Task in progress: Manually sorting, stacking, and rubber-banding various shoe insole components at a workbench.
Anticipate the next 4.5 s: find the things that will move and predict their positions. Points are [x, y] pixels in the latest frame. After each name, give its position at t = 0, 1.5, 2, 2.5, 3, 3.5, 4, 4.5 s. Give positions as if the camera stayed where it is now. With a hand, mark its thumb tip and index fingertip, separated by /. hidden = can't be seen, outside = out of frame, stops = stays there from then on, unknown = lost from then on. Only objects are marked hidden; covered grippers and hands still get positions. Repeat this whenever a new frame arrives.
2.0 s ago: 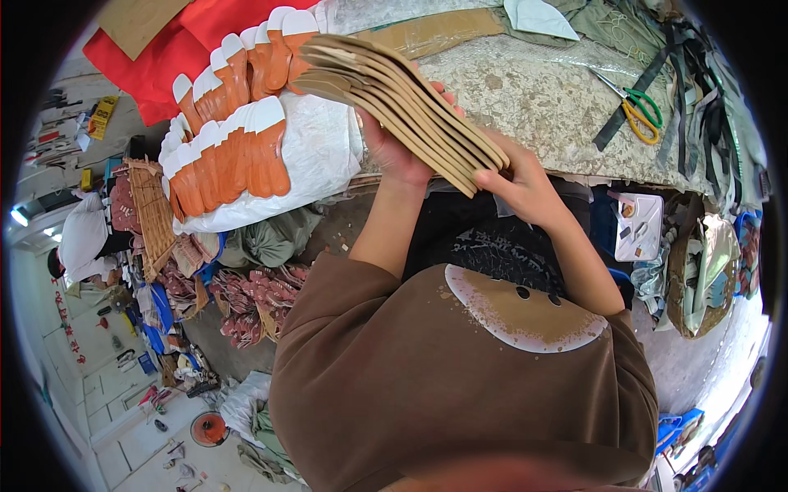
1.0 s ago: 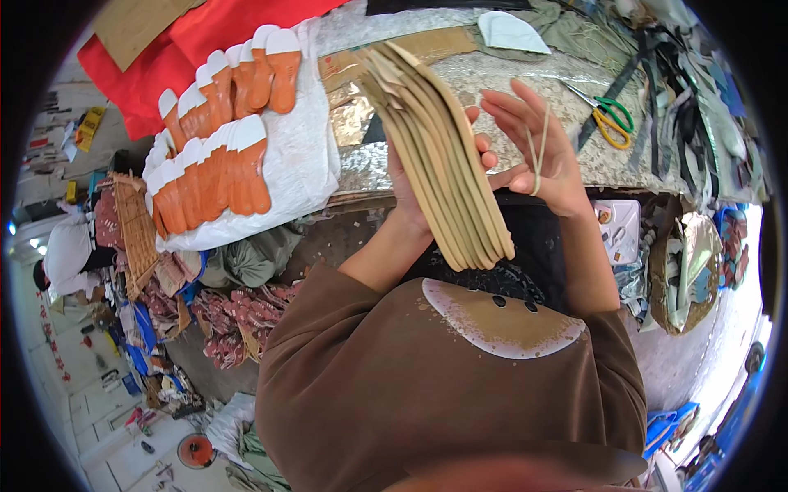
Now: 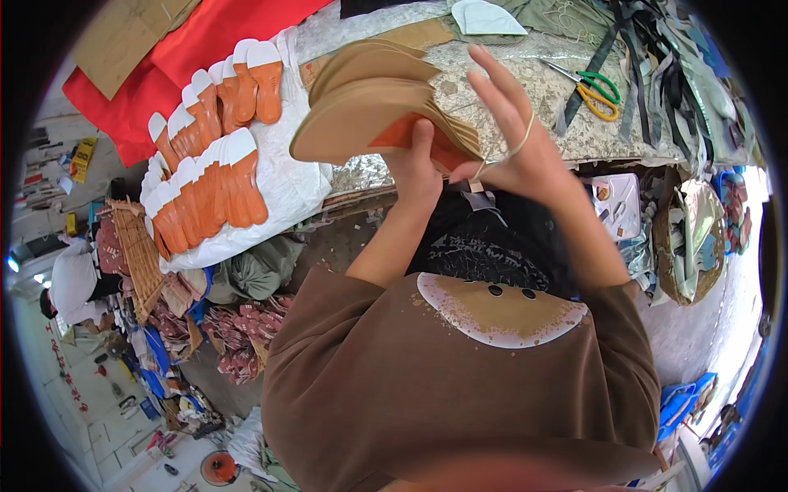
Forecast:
stack of tan insoles: [392, 113] [431, 154] [450, 147] [435, 138] [465, 156] [471, 150] [368, 87] [417, 130]
pale rubber band: [507, 150] [481, 158] [497, 120] [477, 148] [498, 122] [478, 132] [462, 133] [430, 161]
left hand: [396, 122]/[402, 97] [401, 114]/[460, 121] [408, 116]/[472, 121] [377, 111]/[449, 101] [431, 119]/[492, 123] [419, 116]/[465, 101] [385, 85]/[385, 70] [361, 112]/[441, 94]
right hand: [458, 171]/[470, 70] [588, 99]/[562, 82] [552, 82]/[565, 73] [583, 135]/[562, 156] [602, 149]/[539, 50] [478, 193]/[478, 108] [450, 217]/[476, 105] [513, 169]/[524, 158]

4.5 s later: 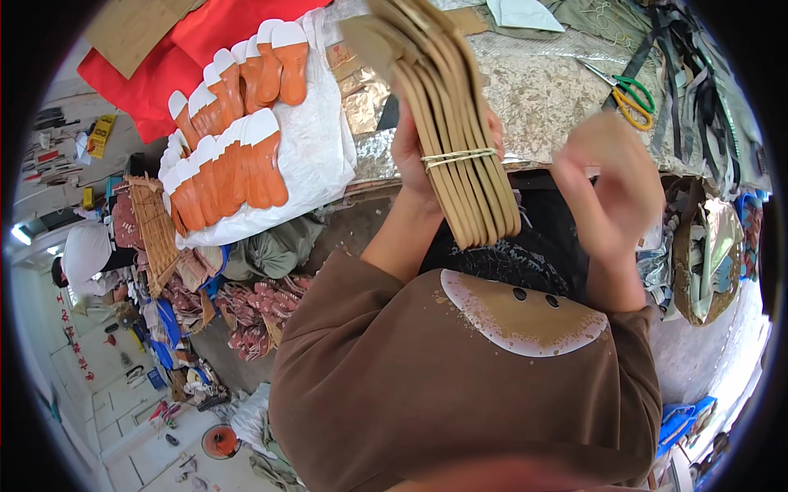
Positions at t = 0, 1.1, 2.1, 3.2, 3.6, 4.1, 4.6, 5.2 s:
stack of tan insoles: [446, 123] [539, 147] [652, 231] [607, 287] [604, 273] [617, 282] stops
pale rubber band: [458, 156] [532, 179] [654, 234] [597, 286] [595, 272] hidden hidden hidden
left hand: [388, 101]/[474, 87] [535, 111]/[598, 140] [663, 210]/[673, 254] [607, 199]/[624, 187] [567, 175]/[600, 131] [577, 189]/[598, 138] [573, 194]/[586, 166] [337, 174]/[324, 162]
right hand: [548, 177]/[560, 166] [624, 157]/[624, 169] [674, 264]/[668, 266] [611, 284]/[616, 292] [612, 280]/[613, 294] [609, 259]/[617, 267] [642, 189]/[645, 185] [475, 121]/[474, 116]

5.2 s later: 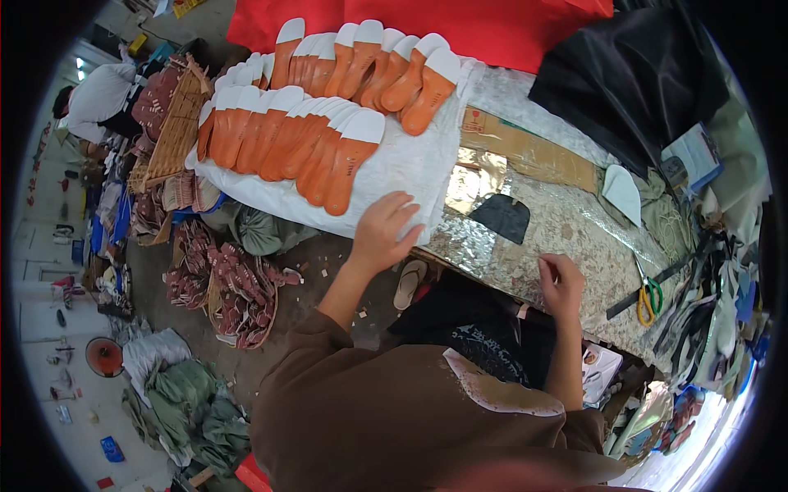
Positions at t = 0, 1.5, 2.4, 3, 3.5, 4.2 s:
black fabric strip: hidden hidden [522, 319] [512, 311] [505, 337] [490, 366]
left hand: [419, 228]/[416, 209] [451, 221]/[453, 205] [492, 308]/[505, 302] [487, 309]/[491, 308] [490, 332]/[491, 329] [470, 368]/[468, 357]
right hand: [548, 263]/[550, 259] [667, 302]/[667, 301] [528, 340]/[531, 337] [508, 327]/[512, 324] [502, 344]/[507, 340] [500, 365]/[501, 359]

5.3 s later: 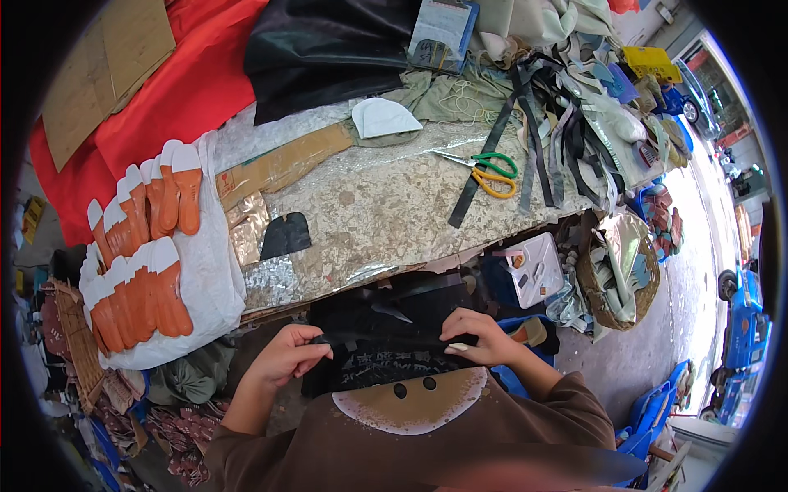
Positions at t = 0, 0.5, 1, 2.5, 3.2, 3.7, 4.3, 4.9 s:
stack of white toe pads: [383, 118] [383, 118] [383, 118] [383, 118] [381, 121] [370, 144] [344, 154] [351, 153]
black fabric strip: [388, 343] [419, 340] [423, 317] [371, 356] hidden hidden hidden hidden
left hand: [329, 348]/[329, 358] [362, 376]/[362, 383] [348, 368]/[346, 373] [318, 349]/[316, 320] [316, 223]/[308, 205] [348, 161]/[349, 139] [340, 166]/[326, 154] [340, 166]/[335, 160]
right hand: [447, 352]/[444, 336] [492, 298]/[474, 304] [588, 292]/[581, 291] [453, 212]/[449, 198] [398, 126]/[404, 107] [384, 145]/[388, 130] [361, 160]/[358, 142] [361, 162]/[367, 141]

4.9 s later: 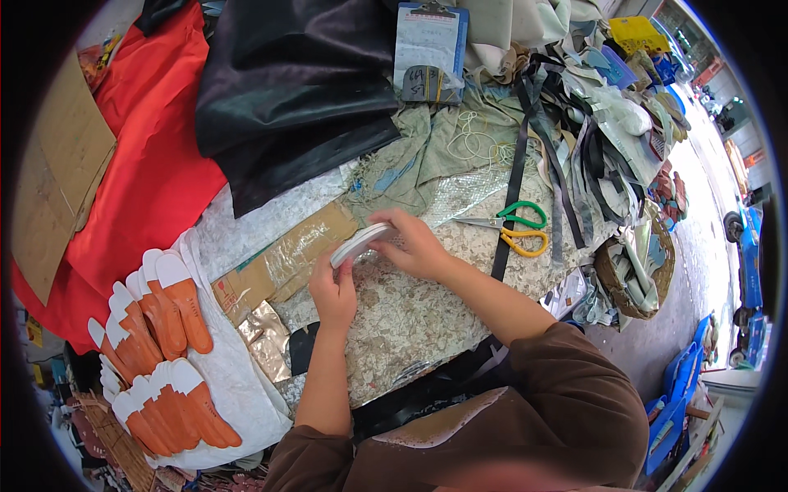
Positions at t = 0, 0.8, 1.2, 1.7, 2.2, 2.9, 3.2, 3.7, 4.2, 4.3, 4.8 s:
stack of white toe pads: [359, 244] [369, 253] [370, 256] [372, 247] [363, 247] [353, 240] [353, 248] [361, 245] [350, 246] [359, 255] [368, 249]
left hand: [348, 258]/[341, 249] [373, 280]/[358, 250] [373, 287]/[367, 272] [363, 271]/[365, 258] [354, 264]/[350, 253] [311, 257]/[321, 261] [314, 260]/[323, 270] [335, 260]/[339, 264] [349, 264]/[338, 255] [362, 272]/[348, 262] [386, 281]/[362, 243]
right hand: [373, 249]/[374, 222] [371, 282]/[366, 261] [375, 287]/[383, 277] [374, 262]/[375, 242] [375, 245]/[375, 224] [379, 232]/[382, 215] [376, 241]/[378, 225] [375, 242]/[377, 223] [372, 251]/[381, 225] [370, 281]/[380, 261] [375, 268]/[382, 268]

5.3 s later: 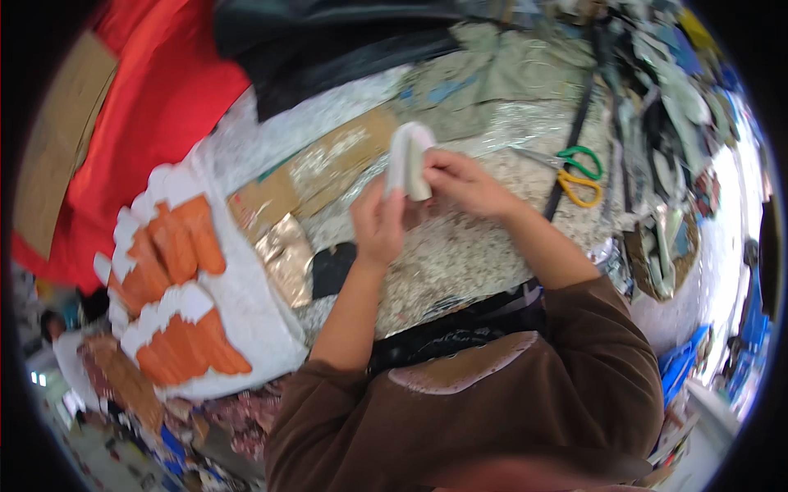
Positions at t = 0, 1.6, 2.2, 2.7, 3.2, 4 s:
stack of white toe pads: [409, 160] [432, 114] [438, 42] [407, 19] [412, 38] [412, 38]
left hand: [399, 192]/[400, 171] outside outside outside outside outside
right hand: [424, 176]/[422, 186] [453, 103]/[451, 95] [450, 29]/[451, 38] [420, 8]/[422, 15] [456, 63]/[452, 53] [504, 210]/[495, 188]

